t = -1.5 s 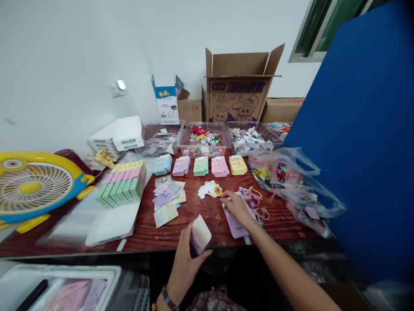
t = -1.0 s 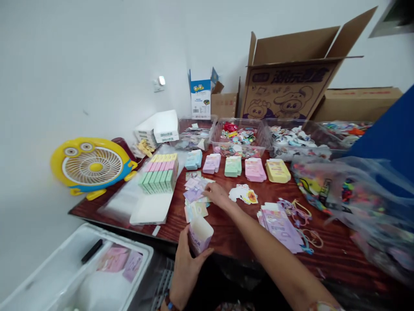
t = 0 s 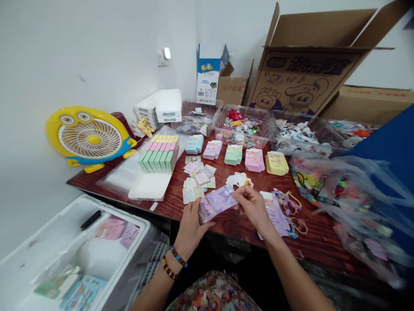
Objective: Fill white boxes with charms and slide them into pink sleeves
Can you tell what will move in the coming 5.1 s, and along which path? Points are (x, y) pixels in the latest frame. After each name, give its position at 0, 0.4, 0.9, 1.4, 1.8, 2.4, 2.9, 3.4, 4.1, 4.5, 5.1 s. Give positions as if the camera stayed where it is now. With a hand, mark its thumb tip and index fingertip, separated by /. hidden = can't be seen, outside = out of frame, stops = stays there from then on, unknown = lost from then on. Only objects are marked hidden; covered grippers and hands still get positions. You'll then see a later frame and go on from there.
small purple printed box: (208, 208) (216, 207) (224, 209) (232, 213) (239, 217) (238, 216) (251, 214) (265, 215) (272, 214) (267, 212) (265, 213)
yellow and orange sticker: (248, 183) (248, 183) (247, 186) (246, 209) (249, 213) hidden hidden hidden hidden hidden hidden
pink charm with loop: hidden hidden hidden hidden hidden (294, 200) (299, 204) (312, 211) (319, 218) (315, 210) hidden
left hand: (212, 221)/(203, 199) (216, 220)/(210, 196) (222, 222)/(216, 201) (232, 229)/(229, 205) (237, 231)/(234, 203) (240, 229)/(234, 207) (249, 229)/(247, 206) (262, 228)/(260, 204) (269, 231)/(268, 204) (266, 227)/(263, 203) (266, 230)/(263, 202)
right hand: (232, 192)/(237, 197) (245, 190)/(241, 192) (253, 181)/(253, 184) (255, 201)/(257, 205) (250, 203)/(250, 207) (298, 206)/(293, 207) (305, 202)/(301, 206) (320, 207)/(318, 210) (324, 209)/(318, 214) (322, 205)/(317, 210) (288, 210)/(287, 216)

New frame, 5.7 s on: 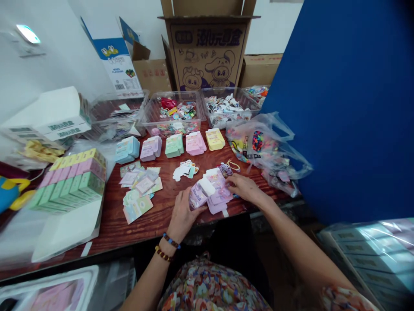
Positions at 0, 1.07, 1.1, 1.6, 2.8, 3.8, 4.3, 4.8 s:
purple charm with loop: (230, 186) (218, 184) (217, 184) (205, 187) hidden hidden hidden hidden
small pink trinket: hidden hidden hidden hidden hidden hidden (266, 151) (210, 179)
left hand: (205, 206)/(194, 188) (207, 209)/(199, 189) (207, 210)/(198, 189) (206, 209)/(195, 186) (203, 199)/(193, 185) (209, 203)/(200, 184) (210, 202)/(202, 184) (213, 202)/(200, 182)
right hand: (230, 186)/(227, 185) (212, 181)/(216, 182) (211, 181)/(215, 182) (202, 180)/(207, 181) (257, 142)/(253, 146) (261, 146)/(263, 148) (263, 144)/(266, 150) (209, 176)/(211, 181)

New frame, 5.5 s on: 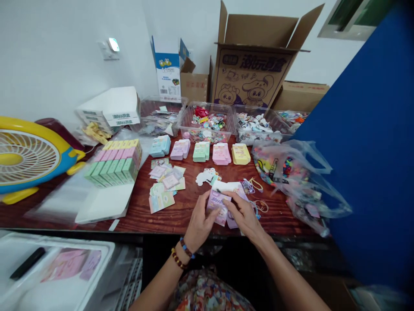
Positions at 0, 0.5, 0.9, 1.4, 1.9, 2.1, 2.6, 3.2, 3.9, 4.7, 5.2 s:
small purple printed box: (219, 206) (219, 218) (218, 220) (217, 228) (218, 233) (217, 232) (213, 232) (209, 235) (190, 203) stops
small purple printed box: (237, 197) (237, 197) (237, 197) (237, 197) (237, 197) (237, 197) (237, 197) (237, 197) (237, 206) (227, 216) (225, 218)
left hand: (219, 209)/(214, 192) (215, 217)/(212, 199) (214, 219)/(212, 200) (214, 226)/(213, 211) (214, 230)/(207, 212) (213, 230)/(207, 211) (211, 228)/(209, 209) (209, 229)/(209, 215) (188, 202)/(188, 189) (232, 210)/(228, 200) (220, 211)/(219, 195)
right hand: (225, 202)/(220, 195) (222, 211)/(214, 210) (224, 212)/(221, 209) (224, 214)/(219, 202) (222, 211)/(214, 209) (221, 213)/(213, 211) (224, 220)/(210, 211) (217, 220)/(213, 220) (231, 197)/(234, 189) (230, 200)/(239, 204) (227, 206)/(233, 194)

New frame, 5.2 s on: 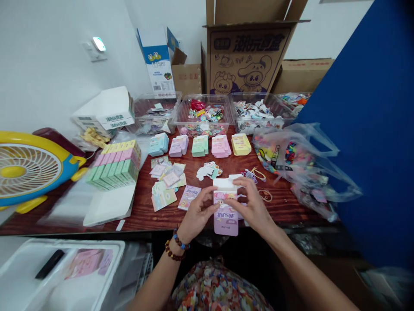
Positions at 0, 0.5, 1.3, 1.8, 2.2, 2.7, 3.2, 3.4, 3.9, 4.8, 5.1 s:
small purple printed box: (226, 211) (226, 222) (224, 228) (221, 225) (222, 225) (218, 222) (186, 204) (174, 209) (157, 203) (184, 196) (182, 195)
pale pink card: (171, 178) (171, 178) (171, 178) (171, 178) (171, 178) (171, 178) (171, 178) (169, 179) (175, 167) hidden hidden
left hand: (220, 204)/(218, 189) (222, 213)/(222, 198) (220, 220)/(215, 204) (217, 216)/(214, 195) (219, 217)/(220, 199) (212, 210)/(213, 194) (202, 216)/(184, 195) (191, 221)/(177, 202) (178, 213)/(163, 199) (194, 208)/(183, 190) (191, 208)/(181, 189)
right hand: (227, 199)/(232, 186) (231, 201)/(229, 203) (230, 205)/(222, 204) (230, 210)/(218, 199) (229, 209)/(222, 203) (229, 200)/(228, 199) (192, 189)/(194, 193) (173, 182)/(173, 175) (179, 164)/(181, 168) (217, 171)/(216, 167) (218, 169)/(221, 171)

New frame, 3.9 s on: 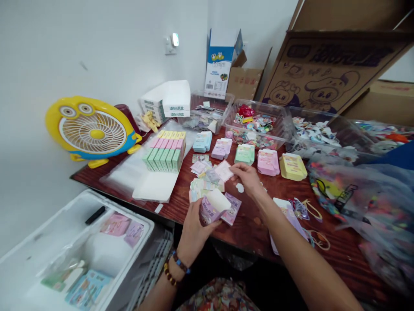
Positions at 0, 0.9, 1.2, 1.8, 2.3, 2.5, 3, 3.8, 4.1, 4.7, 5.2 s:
small purple printed box: (214, 206) (236, 209) (233, 208) (250, 213) (262, 218) (265, 223) (279, 234) (278, 227) (281, 218) (287, 222) (284, 217)
green and black sticker: hidden (257, 190) (259, 191) (276, 202) hidden hidden hidden hidden hidden hidden hidden
charm with yellow loop: (313, 212) (313, 212) (313, 212) (313, 212) (313, 212) (313, 212) (314, 204) (308, 198) (337, 207) (310, 218) (301, 218)
left hand: (218, 220)/(205, 200) (236, 222)/(230, 198) (234, 220)/(227, 197) (246, 227)/(243, 200) (260, 233)/(255, 205) (262, 237)/(259, 212) (273, 249)/(274, 220) (273, 243)/(272, 215) (276, 232)/(274, 207) (286, 237)/(285, 208) (282, 232)/(282, 205)
right hand: (229, 169)/(228, 173) (262, 188)/(262, 184) (262, 186)/(265, 190) (284, 199)/(287, 204) (306, 217)/(300, 219) (317, 224)/(313, 228) (316, 208)/(313, 210) (307, 197)/(310, 203) (335, 209)/(333, 208) (318, 220)/(305, 219) (307, 217)/(299, 217)

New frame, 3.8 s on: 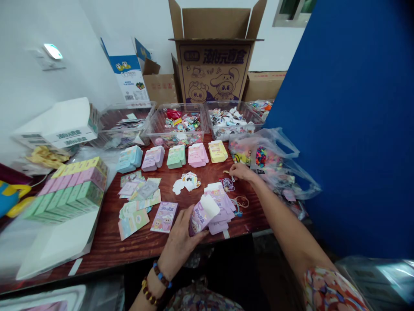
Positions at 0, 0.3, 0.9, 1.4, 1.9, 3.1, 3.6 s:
small purple printed box: (204, 213) (206, 204) (208, 205) (206, 202) (207, 199) (210, 208) (214, 209)
charm with yellow loop: (228, 175) (232, 177) (216, 195) (214, 197) hidden hidden hidden
left hand: (204, 230)/(196, 206) (205, 218)/(198, 198) (212, 219)/(204, 195) (209, 216)/(201, 193) (211, 214)/(200, 194) (211, 220)/(203, 200) (213, 223)/(205, 201)
right hand: (228, 174)/(231, 177) (230, 179)/(232, 178) (220, 194)/(213, 198) (217, 195)/(213, 197) (267, 167)/(262, 170) (259, 162)/(259, 165) (264, 163)/(265, 164)

